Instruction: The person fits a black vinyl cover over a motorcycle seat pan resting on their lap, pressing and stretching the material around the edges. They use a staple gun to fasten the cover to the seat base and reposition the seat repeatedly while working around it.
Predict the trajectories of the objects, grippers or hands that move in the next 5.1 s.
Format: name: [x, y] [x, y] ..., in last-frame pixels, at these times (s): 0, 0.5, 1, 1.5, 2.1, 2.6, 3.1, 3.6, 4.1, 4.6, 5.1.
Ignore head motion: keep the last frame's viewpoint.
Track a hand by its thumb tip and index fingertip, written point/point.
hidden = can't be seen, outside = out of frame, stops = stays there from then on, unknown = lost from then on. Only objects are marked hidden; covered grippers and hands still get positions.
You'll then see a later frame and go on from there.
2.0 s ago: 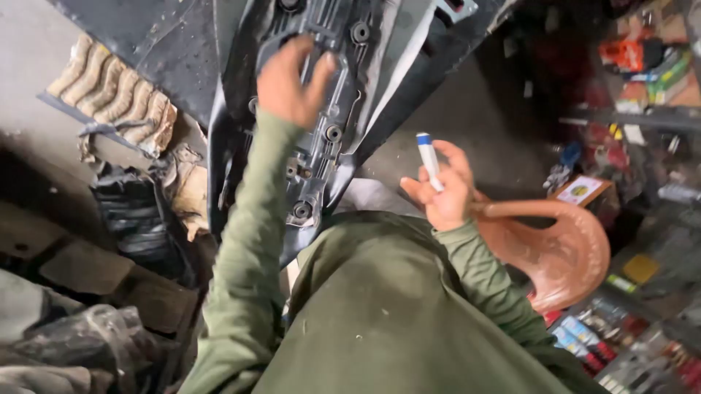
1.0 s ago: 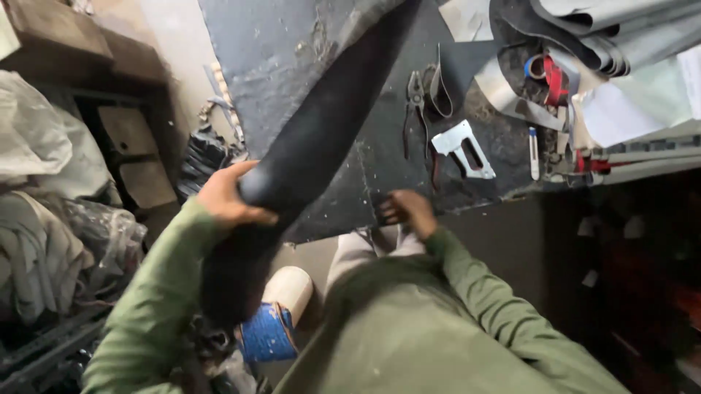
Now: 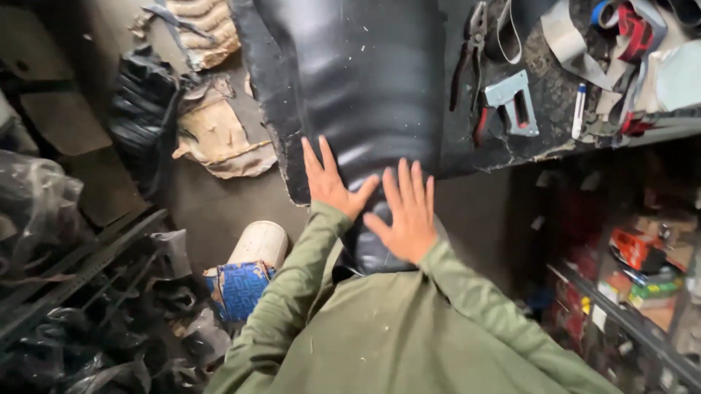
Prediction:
motorcycle seat with black vinyl cover: [370, 93] [367, 78] [368, 53] [368, 27] [389, 99] [380, 116] [369, 147] [356, 156] [353, 161] [346, 169] [348, 162]
metal staple gun: [508, 106] [508, 106] [508, 106] [508, 106] [508, 106] [545, 83] [515, 164] [481, 151] [471, 174] [457, 157] [454, 173]
left hand: [376, 176]/[320, 134] outside/[283, 22] outside outside [474, 129]/[476, 123] [458, 167]/[461, 143] [443, 180]/[448, 157] [421, 179]/[440, 161] [433, 192]/[434, 164] [413, 198]/[390, 141] [414, 189]/[393, 135]
right hand: [367, 227]/[385, 177] [367, 2]/outside outside outside [535, 96]/[490, 96] [494, 117]/[528, 97] [534, 197]/[519, 174] [468, 174]/[478, 174] [463, 201]/[466, 192] [445, 184]/[458, 182] [447, 200]/[456, 200]

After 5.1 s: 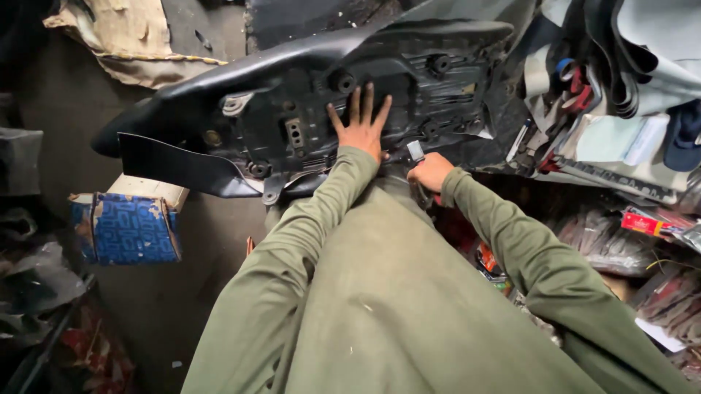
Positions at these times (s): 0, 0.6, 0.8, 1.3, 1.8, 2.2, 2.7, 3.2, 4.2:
motorcycle seat with black vinyl cover: [329, 107] [355, 103] [356, 110] [358, 105] [370, 113] [383, 109] [387, 105] [390, 106] [419, 46]
metal staple gun: [416, 156] [426, 165] [416, 162] [413, 171] [398, 167] [412, 180] [401, 176] [399, 181] [517, 102]
left hand: [384, 158]/[388, 95] [383, 181]/[363, 104] [381, 175]/[371, 114] [374, 162]/[378, 118] [371, 157]/[381, 123] [374, 174]/[375, 120] [380, 181]/[378, 126] [376, 167]/[382, 125] [385, 132]/[393, 75]
right hand: [408, 178]/[414, 180] [418, 185]/[417, 185] [413, 182]/[410, 180] [408, 188]/[408, 186] [389, 184]/[395, 185] [413, 202]/[408, 192] [404, 195]/[399, 192] [403, 199]/[399, 196] [498, 109]/[511, 100]

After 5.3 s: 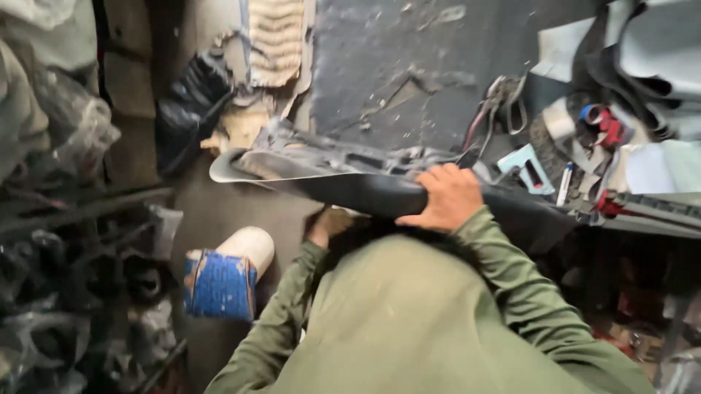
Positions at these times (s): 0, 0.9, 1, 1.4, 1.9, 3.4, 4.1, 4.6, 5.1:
motorcycle seat with black vinyl cover: [389, 188] [378, 200] [377, 207] [379, 198] [374, 204] [399, 155] [415, 152] [409, 156] [404, 161]
metal staple gun: [525, 170] [525, 170] [525, 170] [525, 170] [525, 170] [554, 190] [458, 216] [450, 215] [442, 213]
left hand: [335, 228]/[324, 196] [365, 183]/[348, 183] [362, 193]/[348, 186] [382, 229]/[386, 186] [380, 218]/[385, 201] [429, 201]/[430, 197] [436, 219]/[443, 200] [426, 206]/[432, 193] [426, 202]/[423, 186]
right hand: [400, 222]/[413, 172] [393, 195]/[419, 191] [390, 201]/[416, 195] [385, 177]/[405, 173] [394, 232]/[405, 206] [522, 205]/[555, 194] [461, 232]/[464, 217] [444, 228]/[452, 219] [450, 224]/[464, 212]

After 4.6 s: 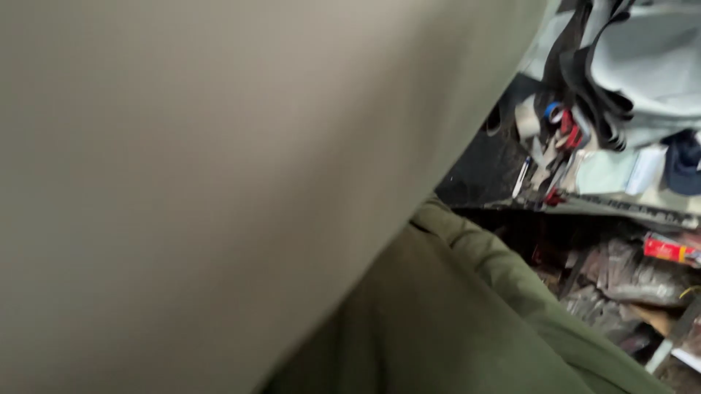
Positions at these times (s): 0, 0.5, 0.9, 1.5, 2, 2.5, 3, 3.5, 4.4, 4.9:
motorcycle seat with black vinyl cover: [361, 116] [356, 120] [347, 111] [343, 108] [345, 110] [341, 97] [334, 84] [314, 74] [344, 96] [350, 121]
metal staple gun: [399, 175] [394, 174] [411, 181] [427, 163] [444, 128] stops
left hand: [376, 167]/[382, 154] [376, 162]/[374, 146] [378, 162]/[367, 133] [374, 170]/[372, 155] [366, 169]/[364, 134] [297, 100]/[302, 72] [272, 128]/[274, 103] [275, 104]/[239, 110] [267, 150]/[250, 149] [271, 158]/[270, 157]
right hand: [392, 187]/[400, 179] [398, 184]/[410, 172] [408, 198]/[412, 182] [429, 188]/[439, 170] [412, 155]/[411, 154] [339, 181]/[353, 139] [322, 179]/[326, 137] [385, 77]/[397, 72] [273, 170]/[253, 146] [262, 160]/[265, 152]

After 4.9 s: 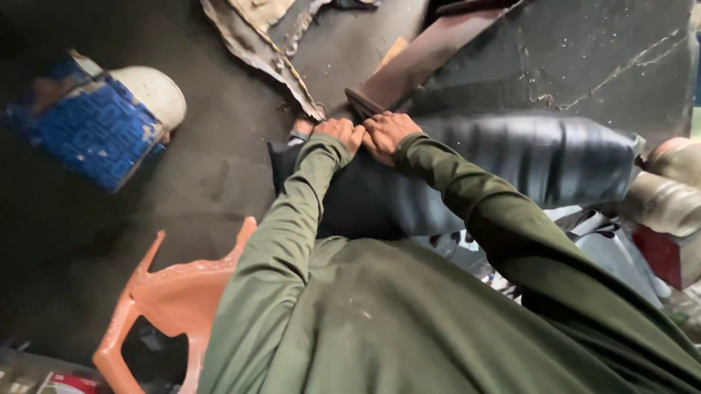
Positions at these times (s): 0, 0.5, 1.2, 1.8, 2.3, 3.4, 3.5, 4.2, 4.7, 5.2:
motorcycle seat with black vinyl cover: [455, 170] [467, 169] [485, 176] [454, 184] [438, 183] [448, 186] [447, 184] [446, 187] [447, 187] [453, 193]
metal staple gun: [481, 222] [481, 222] [481, 222] [440, 251] [420, 226] [399, 245] [400, 245] [390, 238] [415, 254] [414, 221]
left hand: [358, 135]/[354, 132] [379, 163]/[362, 127] [429, 256]/[427, 250] [393, 228]/[396, 224] [378, 233]/[388, 215] [380, 224]/[392, 217] [380, 221]/[396, 213] [383, 213]/[403, 199] [384, 211]/[403, 198] [390, 215]/[407, 205]
right hand: [366, 137]/[369, 131] [404, 125]/[414, 97] [468, 196]/[466, 191] [429, 261]/[439, 252] [410, 238]/[418, 240] [394, 261]/[398, 248] [393, 263]/[395, 251] [384, 246]/[390, 247] [417, 272]/[425, 264] [421, 242]/[425, 244]

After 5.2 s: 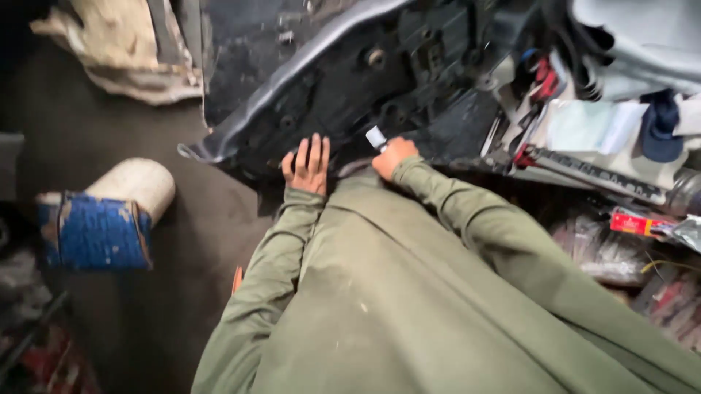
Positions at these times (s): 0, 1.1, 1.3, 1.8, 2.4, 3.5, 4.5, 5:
motorcycle seat with black vinyl cover: [361, 93] [420, 60] [385, 51] [367, 21] outside outside [377, 21] outside
metal staple gun: [377, 140] [463, 111] stops
left hand: [321, 163]/[326, 142] [414, 23]/outside [324, 0]/outside [342, 99]/[290, 53] outside outside [311, 52]/[314, 50] [322, 39]/outside
right hand: [383, 160]/[392, 157] [438, 112]/[397, 117] [458, 82]/[428, 70] [402, 107]/[412, 95] outside outside [421, 78]/[433, 91] [398, 100]/[404, 93]

